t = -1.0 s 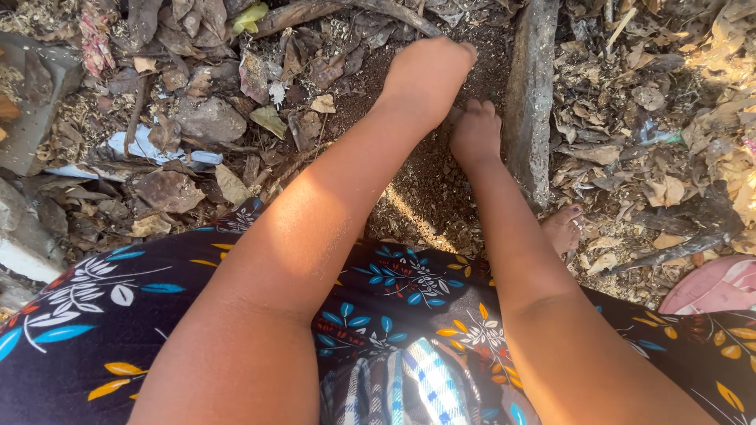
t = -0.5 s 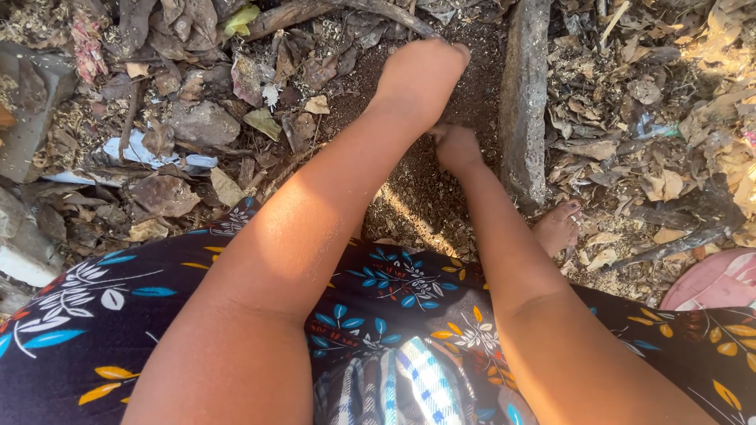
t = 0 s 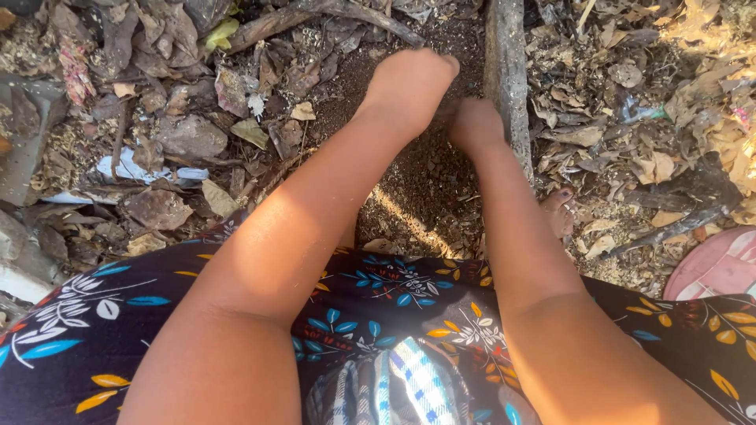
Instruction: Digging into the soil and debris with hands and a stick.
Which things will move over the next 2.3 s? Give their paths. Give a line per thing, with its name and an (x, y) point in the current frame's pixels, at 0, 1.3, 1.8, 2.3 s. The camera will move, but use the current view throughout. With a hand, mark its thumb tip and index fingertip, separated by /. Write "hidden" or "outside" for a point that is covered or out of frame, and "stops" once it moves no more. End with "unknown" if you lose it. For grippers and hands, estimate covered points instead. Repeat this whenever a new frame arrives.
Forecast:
short thin digging stick: (449, 112) (453, 152) (450, 109) (434, 140)
left hand: (420, 87)/(436, 74) (423, 98)/(439, 96) (426, 97)/(440, 92) (423, 103)/(440, 88)
right hand: (456, 127)/(436, 124) (479, 148)/(464, 148) (455, 121)/(444, 114) (448, 151)/(438, 143)

